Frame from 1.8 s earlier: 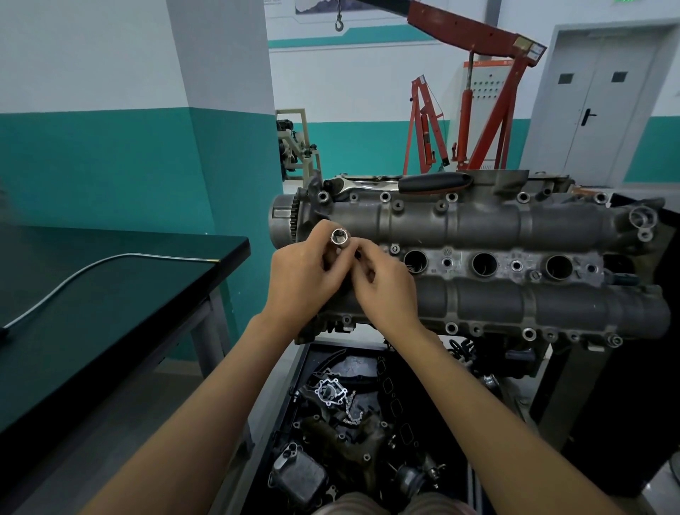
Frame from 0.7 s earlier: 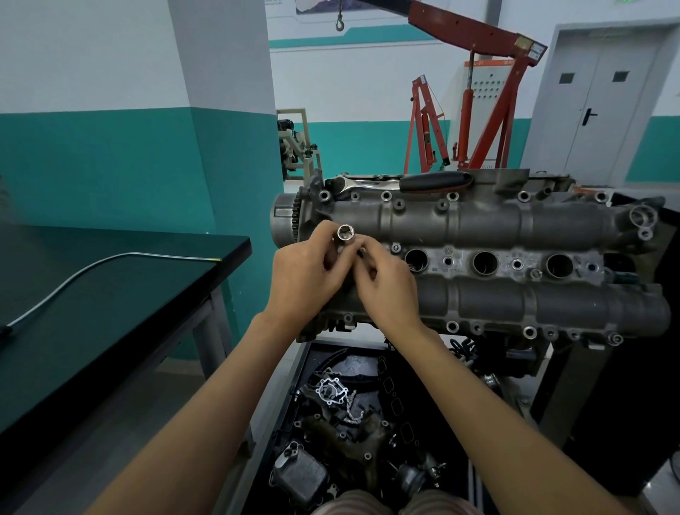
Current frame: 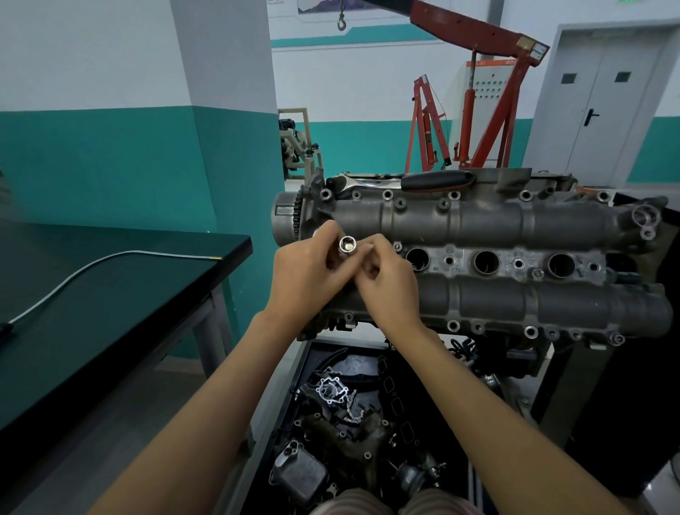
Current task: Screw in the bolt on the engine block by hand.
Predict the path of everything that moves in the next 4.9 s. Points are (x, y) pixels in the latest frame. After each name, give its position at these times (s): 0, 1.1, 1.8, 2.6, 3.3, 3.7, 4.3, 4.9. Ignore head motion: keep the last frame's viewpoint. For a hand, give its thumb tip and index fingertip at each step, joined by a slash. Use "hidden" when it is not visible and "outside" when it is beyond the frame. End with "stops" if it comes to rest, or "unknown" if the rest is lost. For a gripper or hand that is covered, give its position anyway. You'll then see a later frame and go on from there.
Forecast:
left hand: (367, 243)/(338, 250) (363, 242)/(337, 248) (355, 238)/(346, 237) (366, 241)/(336, 248) (357, 239)/(347, 237) (366, 240)/(343, 247) (364, 242)/(345, 244) (368, 242)/(347, 243)
right hand: (350, 255)/(353, 254) (351, 255)/(355, 253) (354, 253)/(344, 240) (353, 253)/(353, 250) (354, 251)/(347, 243) (354, 253)/(352, 252) stops

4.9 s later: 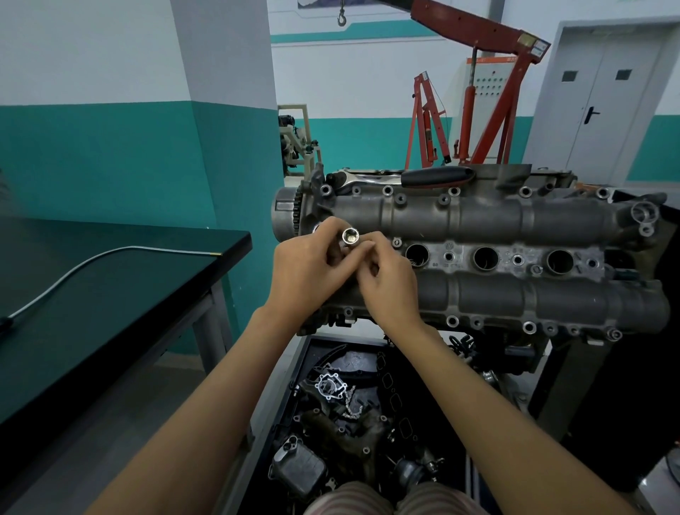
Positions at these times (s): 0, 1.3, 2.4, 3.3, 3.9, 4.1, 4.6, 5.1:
right hand: (354, 250)/(350, 246) (353, 249)/(348, 236) (349, 252)/(353, 230) (356, 249)/(350, 244) (357, 248)/(346, 234) stops

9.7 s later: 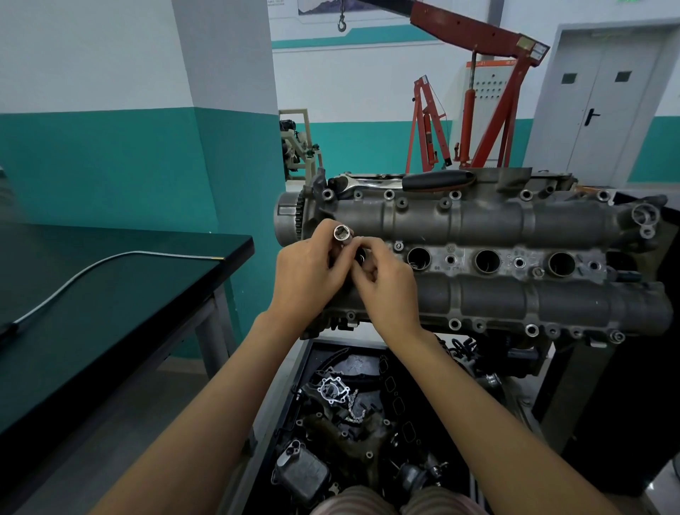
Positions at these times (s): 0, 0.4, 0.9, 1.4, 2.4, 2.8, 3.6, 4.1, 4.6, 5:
left hand: (355, 238)/(342, 238) (359, 241)/(349, 240) (366, 242)/(343, 245) (366, 244)/(340, 250) (356, 243)/(352, 240) (363, 242)/(345, 244) (368, 234)/(338, 235) (356, 247)/(349, 242) (369, 246)/(342, 249) (361, 244)/(339, 246)
right hand: (349, 257)/(350, 244) (354, 253)/(347, 244) (355, 254)/(350, 247) (355, 256)/(349, 247) (355, 253)/(348, 230) (356, 256)/(352, 250) (341, 246)/(354, 245) (348, 256)/(349, 244) (352, 257)/(355, 256) (348, 254)/(350, 241)

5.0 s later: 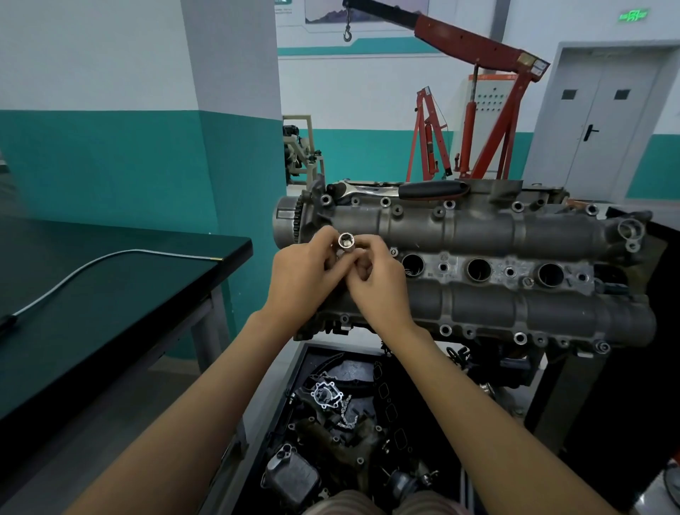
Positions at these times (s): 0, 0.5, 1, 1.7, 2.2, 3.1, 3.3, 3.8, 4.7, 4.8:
left hand: (356, 249)/(335, 250) (350, 247)/(343, 239) (350, 246)/(346, 233) (356, 245)/(331, 249) (353, 245)/(336, 247) (353, 245)/(345, 238) (356, 246)/(332, 253) (356, 245)/(332, 252) (353, 245)/(346, 242) (353, 243)/(336, 249)

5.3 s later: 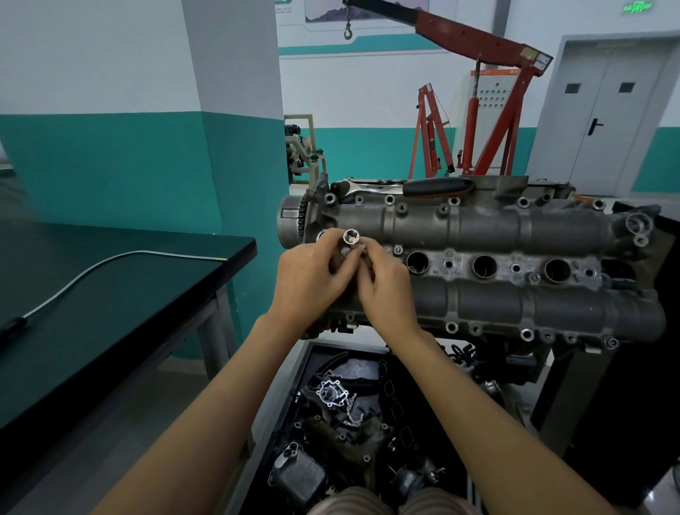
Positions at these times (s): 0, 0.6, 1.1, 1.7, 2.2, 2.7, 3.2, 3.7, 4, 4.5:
left hand: (357, 244)/(348, 243) (357, 243)/(350, 239) (358, 243)/(347, 240) (361, 243)/(339, 246) (358, 243)/(335, 249) (355, 241)/(340, 243) (359, 243)/(346, 242) (364, 244)/(344, 246) (359, 241)/(338, 249) (357, 243)/(346, 243)
right hand: (355, 254)/(345, 239) (356, 252)/(348, 238) (358, 252)/(347, 242) (353, 254)/(353, 257) (351, 255)/(352, 252) (356, 253)/(344, 240) (354, 255)/(350, 253) (356, 256)/(355, 262) (352, 255)/(349, 239) (355, 253)/(346, 238)

